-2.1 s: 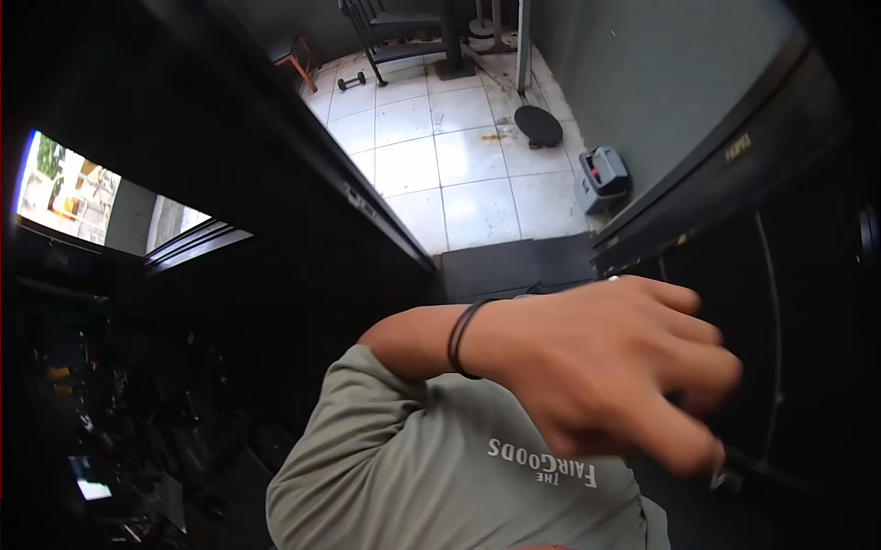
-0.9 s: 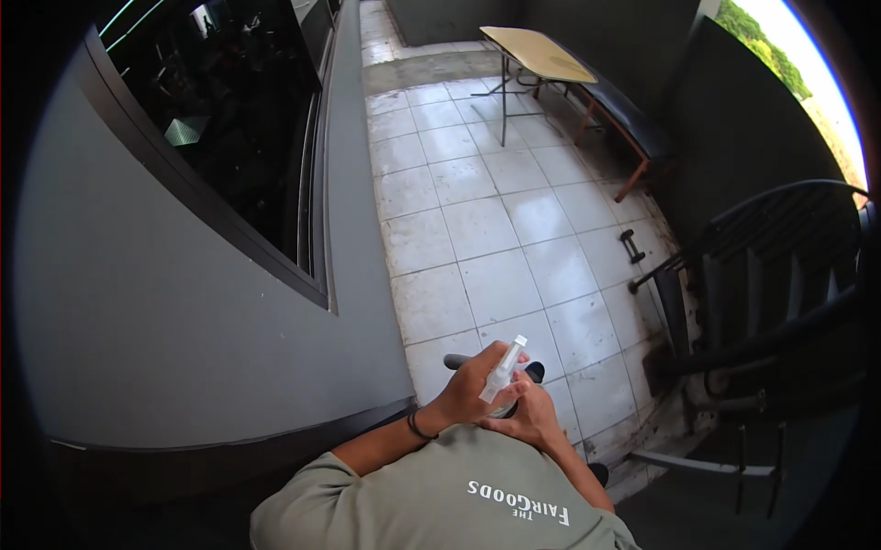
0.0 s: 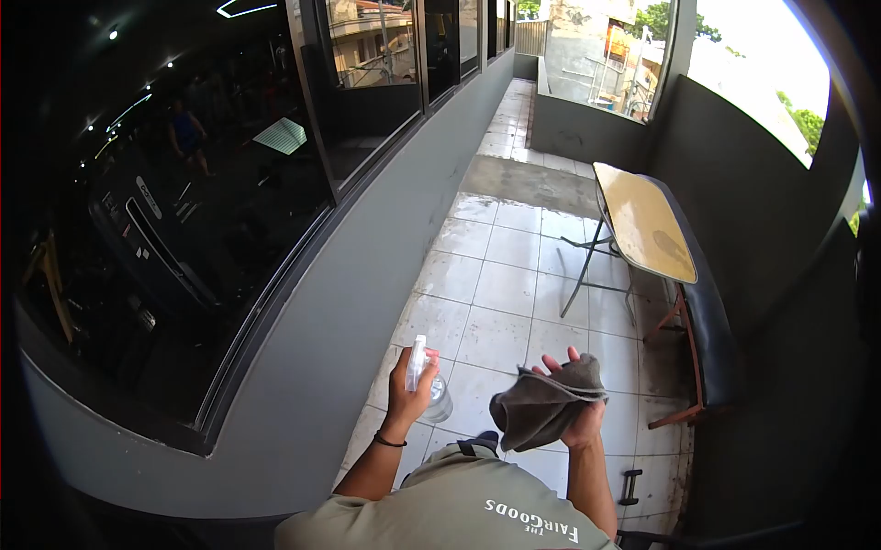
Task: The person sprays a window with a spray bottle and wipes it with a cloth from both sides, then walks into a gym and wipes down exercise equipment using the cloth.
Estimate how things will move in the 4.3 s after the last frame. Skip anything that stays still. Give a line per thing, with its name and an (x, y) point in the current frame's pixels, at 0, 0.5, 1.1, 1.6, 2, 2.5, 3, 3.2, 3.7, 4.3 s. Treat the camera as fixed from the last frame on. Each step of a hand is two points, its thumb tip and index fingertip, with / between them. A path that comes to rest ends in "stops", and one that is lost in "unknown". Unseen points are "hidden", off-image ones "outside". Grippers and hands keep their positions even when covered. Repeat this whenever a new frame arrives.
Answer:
clear spray bottle: (429, 388) (475, 214) (463, 27) (414, 1) outside (453, 23) (437, 50) (432, 70) (447, 83) (459, 137)
gray cloth: (545, 403) (582, 342) (566, 192) (549, 187) (516, 173) (500, 153) (490, 162) (486, 166) (490, 183) (515, 178)
left hand: (432, 361)/(430, 356) (459, 188)/(456, 189) (463, 3)/outside outside outside (459, 8)/(453, 6) (434, 38)/(430, 34) (425, 59)/(422, 56) (444, 76)/(442, 72) (450, 126)/(446, 124)
right hand: (601, 377)/(570, 353) (588, 325)/(579, 329) (567, 183)/(558, 185) (544, 178)/(544, 179) (515, 159)/(514, 166) (496, 145)/(492, 149) (484, 151)/(482, 160) (481, 157)/(477, 164) (488, 173)/(481, 180) (514, 181)/(516, 186)

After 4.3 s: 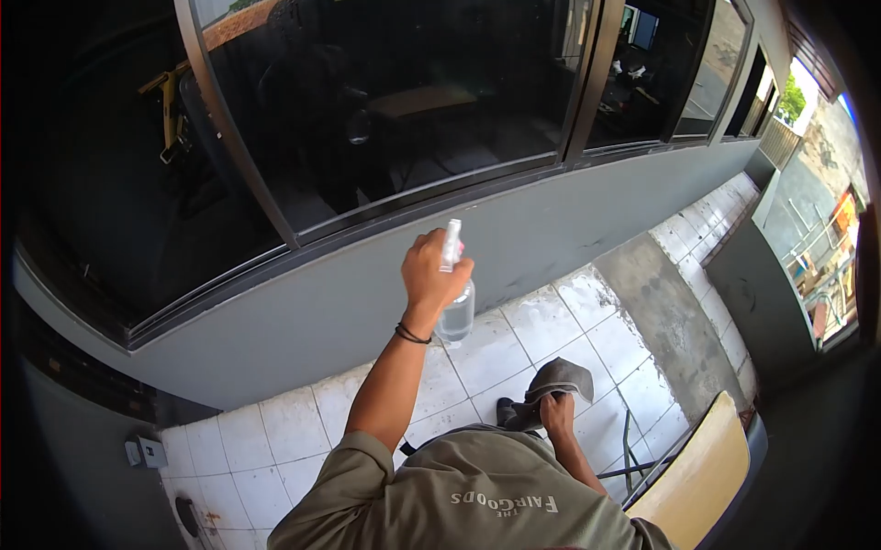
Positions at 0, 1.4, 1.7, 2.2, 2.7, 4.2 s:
clear spray bottle: (454, 294) (373, 254) (388, 239) (372, 249) (353, 266) (388, 238)
gray cloth: (556, 385) (546, 117) (591, 64) (406, 76) (466, 34) (547, 130)
left hand: (459, 258)/(453, 249) (363, 249)/(356, 236) (385, 237)/(377, 225) (378, 245)/(378, 232) (359, 260)/(361, 250) (396, 236)/(398, 230)
right hand: (546, 391)/(546, 395) (558, 86)/(565, 92) (569, 43)/(582, 46) (355, 100)/(378, 61) (440, 39)/(440, 14) (528, 126)/(540, 117)

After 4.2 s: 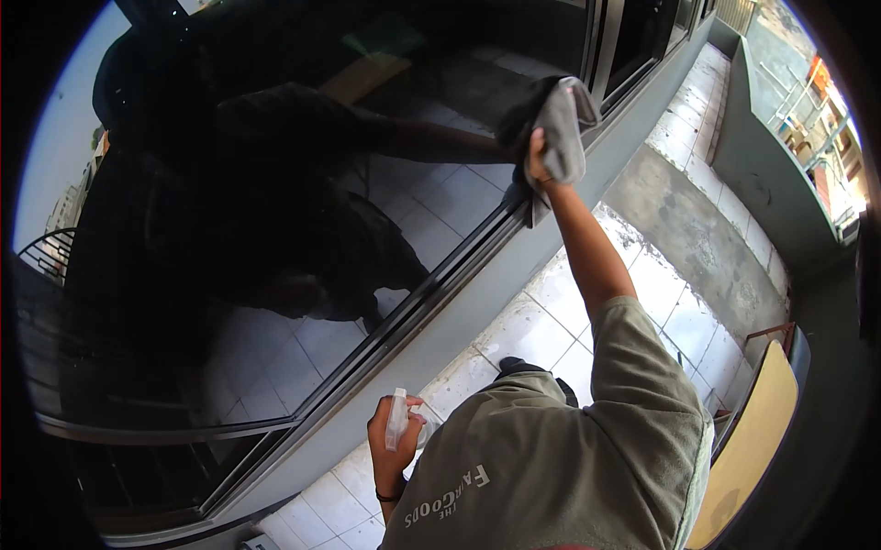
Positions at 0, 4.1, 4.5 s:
clear spray bottle: (407, 426) hidden (341, 501)

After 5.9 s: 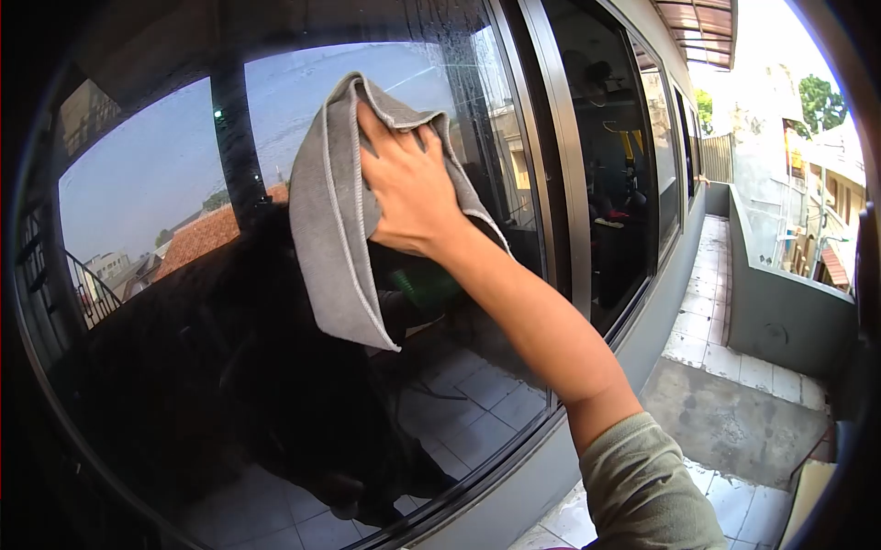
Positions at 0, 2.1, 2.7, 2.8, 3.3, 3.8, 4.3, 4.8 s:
clear spray bottle: hidden hidden hidden hidden (403, 522) outside outside outside
gray cloth: (369, 195) hidden hidden hidden (334, 142) (381, 295) (220, 336) (142, 397)

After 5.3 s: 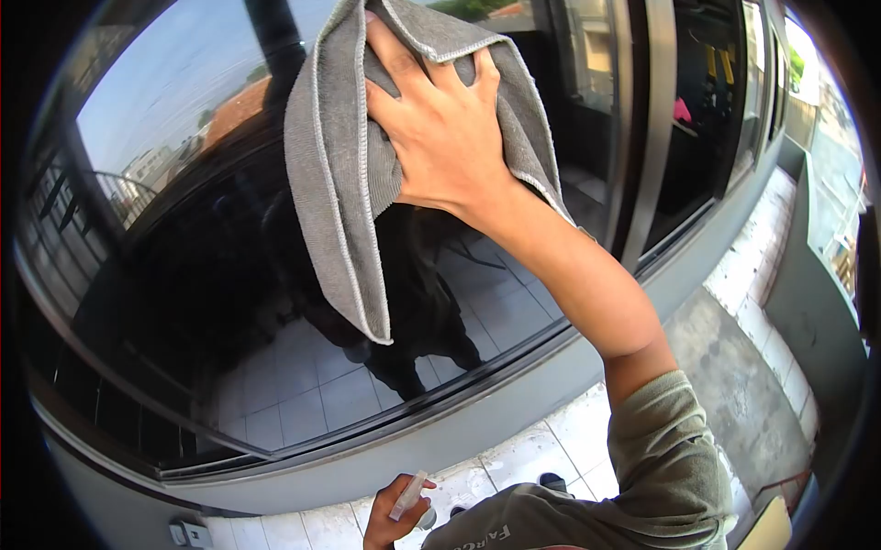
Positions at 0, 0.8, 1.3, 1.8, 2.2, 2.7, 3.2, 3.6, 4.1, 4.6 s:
clear spray bottle: (414, 505) (431, 523) outside outside (552, 514) outside outside outside outside hidden
gray cloth: (399, 137) (269, 199) (140, 368) (318, 285) (578, 209) (350, 323) (261, 455) (324, 542) outside outside
left hand: (430, 502)/(429, 489) (444, 519)/(442, 504) outside outside/(431, 540) (558, 512)/(557, 496) outside/(464, 541) outside outside outside unknown
right hand: (367, 147)/(348, 85) (220, 239)/(181, 167) (136, 382)/(106, 360) (278, 294)/(261, 230) (552, 213)/(556, 170) (319, 355)/(305, 321) (271, 463)/(238, 445) (307, 515)/(303, 524) (171, 531)/(176, 544) outside

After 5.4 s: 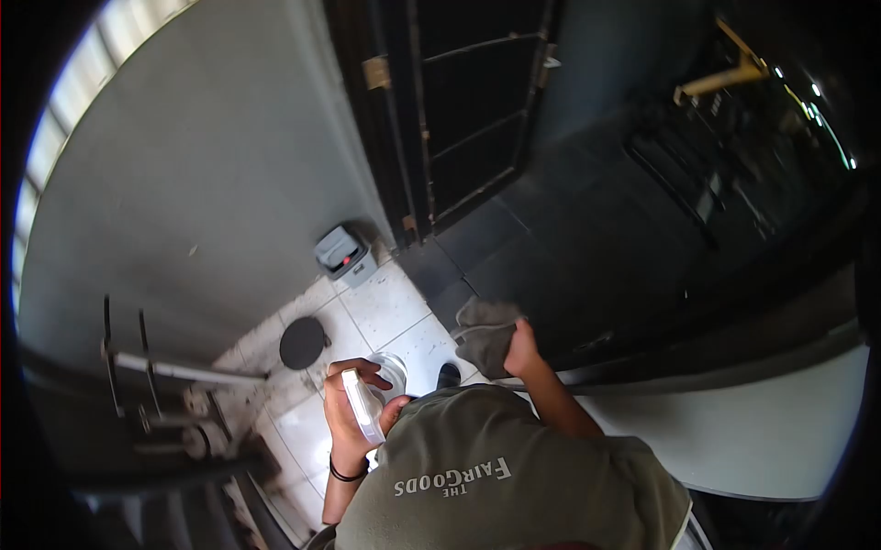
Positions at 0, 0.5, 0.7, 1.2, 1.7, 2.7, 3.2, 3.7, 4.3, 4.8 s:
clear spray bottle: (377, 388) (512, 180) (554, 140) (685, 163) (776, 249) (822, 399) hidden hidden hidden (793, 496)
gray cloth: (486, 335) (568, 281) (602, 277) (658, 261) (727, 295) (772, 427) (770, 477) (773, 497) (763, 517) (770, 499)
left hand: (413, 401)/(362, 372) (522, 194)/(512, 170) (559, 154)/(560, 134) (683, 170)/(693, 163) (776, 257)/(782, 258) (822, 404)/(825, 412) unknown
right hand: (519, 309)/(484, 309) (591, 283)/(575, 273) (629, 288)/(619, 276) (679, 279)/(672, 270) (737, 300)/(733, 293) (772, 446)/(774, 437) (768, 497)/(768, 490) (769, 515)/(771, 508) (758, 536)/(760, 528) (766, 515)/(765, 512)

